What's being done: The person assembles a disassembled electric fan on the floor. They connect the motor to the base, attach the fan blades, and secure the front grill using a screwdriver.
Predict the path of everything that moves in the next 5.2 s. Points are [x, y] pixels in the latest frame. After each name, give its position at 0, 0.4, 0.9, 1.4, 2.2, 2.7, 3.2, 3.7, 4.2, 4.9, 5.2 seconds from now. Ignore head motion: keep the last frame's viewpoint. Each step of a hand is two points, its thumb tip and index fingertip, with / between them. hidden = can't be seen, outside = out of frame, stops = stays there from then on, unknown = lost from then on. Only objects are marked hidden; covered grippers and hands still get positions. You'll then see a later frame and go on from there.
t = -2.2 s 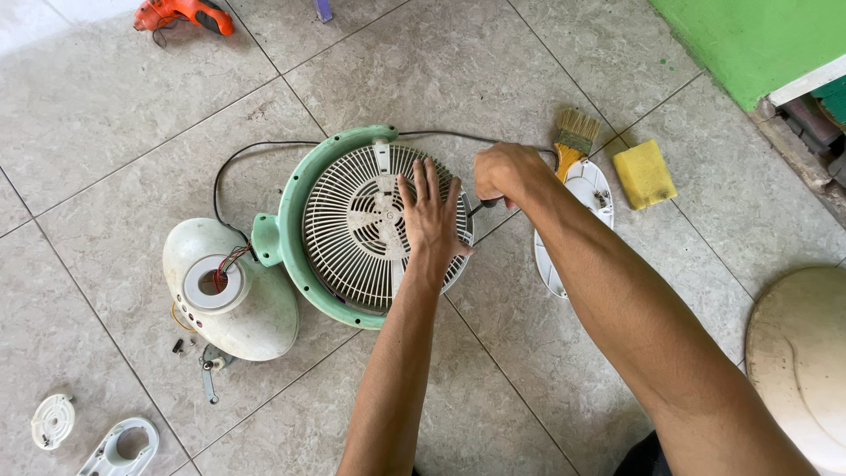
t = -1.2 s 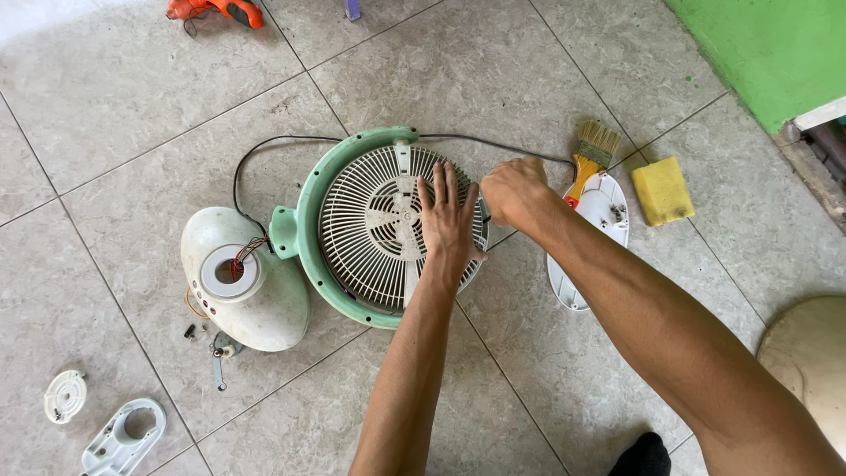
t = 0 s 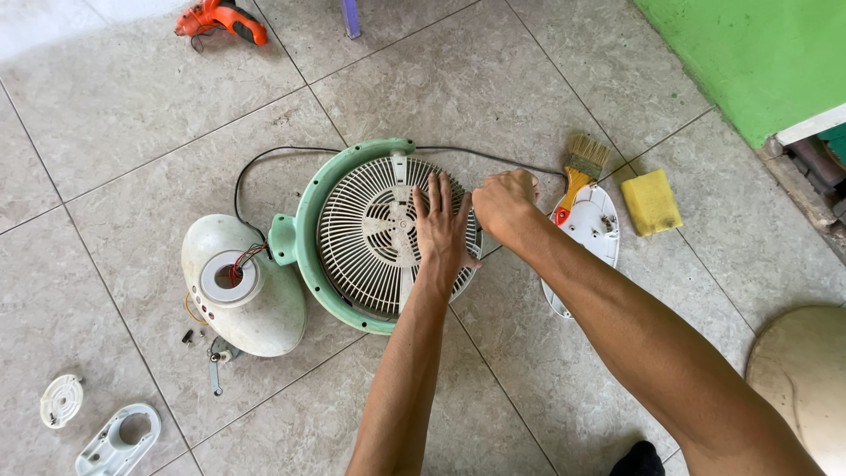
screwdriver with black and red handle: [497, 214] [499, 215] [490, 214] [494, 220] [498, 218] [490, 215] [497, 213] [507, 210] [536, 212] [510, 225] [503, 226]
right hand: [498, 219]/[501, 214] [502, 222]/[500, 216] [494, 221]/[488, 202] [504, 211]/[503, 210] [510, 209]/[508, 207] [492, 222]/[489, 207] [493, 226]/[492, 212] [511, 223]/[511, 211] [558, 225]/[554, 202] [493, 226]/[484, 228] [487, 227]/[476, 228]

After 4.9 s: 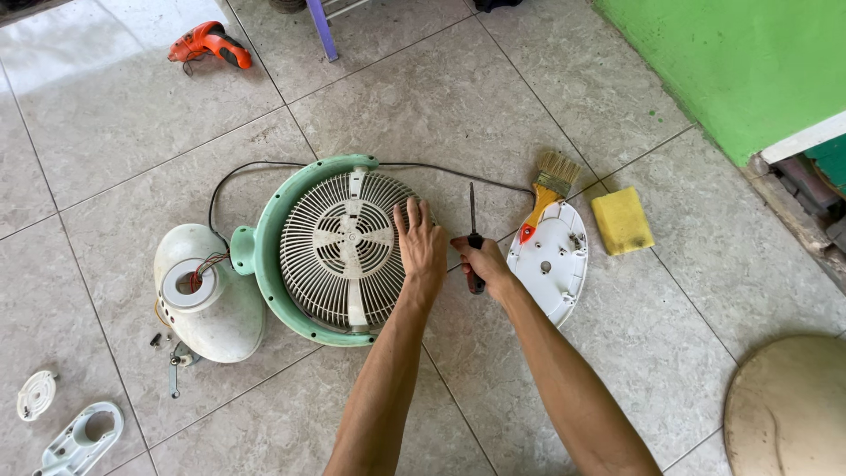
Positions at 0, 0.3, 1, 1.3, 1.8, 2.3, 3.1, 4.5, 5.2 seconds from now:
screwdriver with black and red handle: [475, 243] [472, 244] [470, 244] [469, 243] [467, 243] [465, 244] [514, 245] [556, 287] [533, 279]
left hand: [430, 251]/[433, 251] [434, 244]/[433, 241] [432, 248]/[433, 242] [436, 251]/[433, 243] [438, 246]/[433, 244] [438, 244]/[432, 242] [469, 228]/[469, 220] [498, 301]/[509, 271] [465, 280]/[473, 270]
right hand: [456, 245]/[450, 246] [452, 245]/[443, 246] [450, 248]/[442, 249] [449, 249]/[448, 256] [448, 250]/[448, 254] [449, 250]/[448, 255] [486, 241]/[476, 238] [531, 286]/[530, 288] [511, 274]/[512, 284]

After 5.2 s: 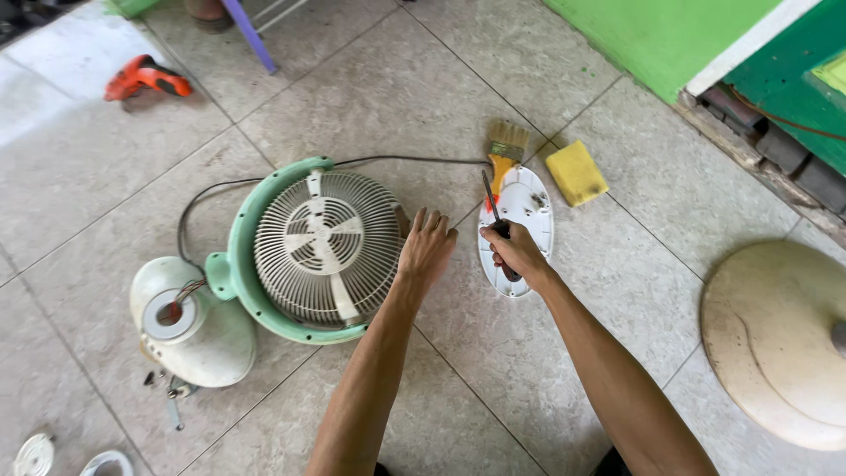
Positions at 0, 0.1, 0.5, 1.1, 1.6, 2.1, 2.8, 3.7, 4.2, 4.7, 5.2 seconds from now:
green and white electric fan: [291, 262] [291, 262] [289, 259] [287, 250] [292, 255] [293, 254] [279, 257] [278, 260] [276, 258] stops
screwdriver with black and red handle: [501, 229] [484, 228] [459, 204] [439, 232] [437, 221] stops
left hand: [442, 247]/[448, 236] [432, 245]/[435, 231] [406, 258]/[390, 206] [403, 249]/[404, 245] [407, 234]/[405, 222] [408, 228]/[397, 206] [395, 213]/[384, 216] [399, 216]/[385, 218] [400, 219]/[387, 219] [395, 219]/[387, 220] [389, 210]/[379, 211]
right hand: [483, 231]/[486, 240] [469, 231]/[474, 242] [449, 217]/[462, 218] [429, 240]/[436, 243] [432, 229]/[443, 213] [418, 214]/[409, 229] [405, 209]/[381, 220] [395, 213]/[393, 207] [403, 212]/[390, 209] [390, 216]/[392, 207] [406, 209]/[356, 216]

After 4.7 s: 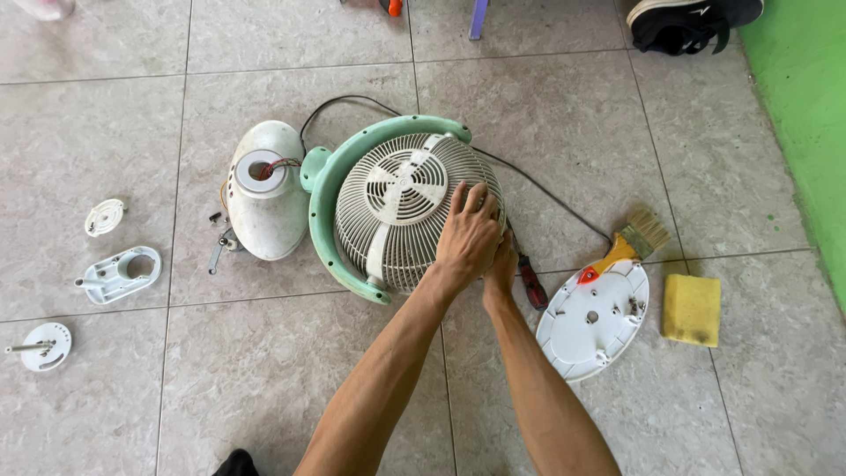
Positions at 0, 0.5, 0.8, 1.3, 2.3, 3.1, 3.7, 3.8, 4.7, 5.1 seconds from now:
screwdriver with black and red handle: [524, 263] [524, 263] [524, 263] [524, 263] [527, 249] [534, 215] [428, 238] [416, 241] [330, 234] [335, 237]
left hand: [497, 238]/[488, 235] [499, 228]/[489, 223] [497, 225]/[486, 217] [489, 217]/[477, 209] [476, 250]/[478, 248] [531, 238]/[520, 212] [434, 245]/[426, 242] [422, 247]/[416, 242] [343, 242]/[330, 234] [344, 248]/[342, 225]
right hand: [489, 232]/[494, 225] [516, 237]/[464, 214] [508, 233]/[464, 211] [499, 231]/[464, 210] [515, 252]/[530, 241] [534, 214]/[524, 213] [458, 222]/[441, 230] [442, 224]/[427, 232] [413, 192]/[410, 198] [366, 251]/[370, 239]

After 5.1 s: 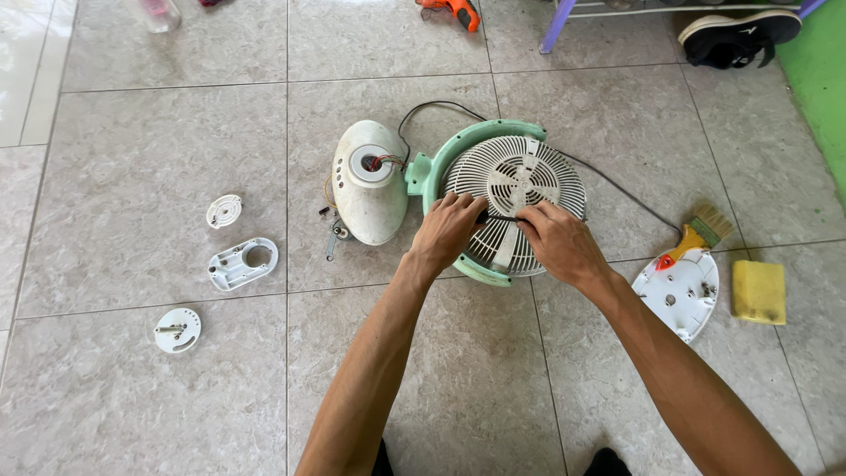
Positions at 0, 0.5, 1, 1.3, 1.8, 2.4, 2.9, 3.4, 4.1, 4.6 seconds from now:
screwdriver with black and red handle: [484, 217] [487, 227] [507, 242] [552, 223] [590, 254] [601, 300] [594, 309] stops
left hand: [485, 228]/[483, 208] [491, 234]/[482, 222] [513, 250]/[501, 241] [561, 233]/[547, 224] [584, 274]/[575, 251] [556, 275]/[580, 257] [574, 266]/[589, 209] [577, 267]/[579, 200] [563, 230]/[532, 166] [517, 213]/[480, 160]
right hand: [519, 227]/[518, 218] [522, 231]/[514, 222] [524, 247]/[525, 241] [575, 216]/[611, 178] [593, 259]/[583, 249] [591, 297]/[607, 298] [586, 244]/[563, 250] [586, 240]/[571, 258] [570, 210]/[600, 212] [522, 201]/[569, 193]

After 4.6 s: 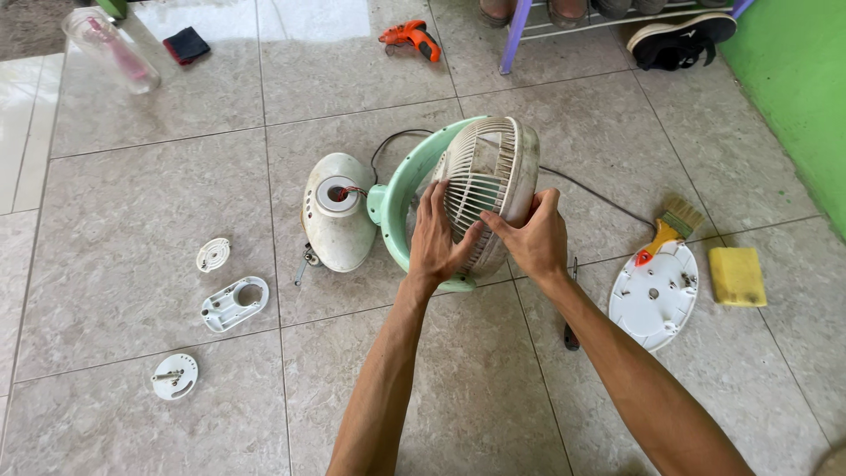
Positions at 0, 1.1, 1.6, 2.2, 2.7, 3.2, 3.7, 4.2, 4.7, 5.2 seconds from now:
screwdriver with black and red handle: [571, 317] [571, 317] [571, 317] [571, 317] [575, 301] [536, 236] [471, 230] [385, 242] [382, 205] [374, 205]
left hand: [480, 225]/[441, 179] [406, 223]/[409, 207] [442, 207]/[411, 174] [546, 263]/[553, 245] [540, 284]/[543, 274] [541, 239]/[533, 245] [481, 227]/[483, 231] [391, 239]/[391, 249] [390, 208]/[380, 226] [390, 202]/[381, 214]
right hand: [483, 213]/[526, 202] [420, 230]/[458, 205] [433, 229]/[460, 209] [562, 265]/[570, 253] [566, 305]/[585, 292] [517, 256]/[531, 243] [470, 253]/[478, 240] [434, 231]/[466, 181] [430, 233]/[461, 187] [429, 239]/[458, 194]

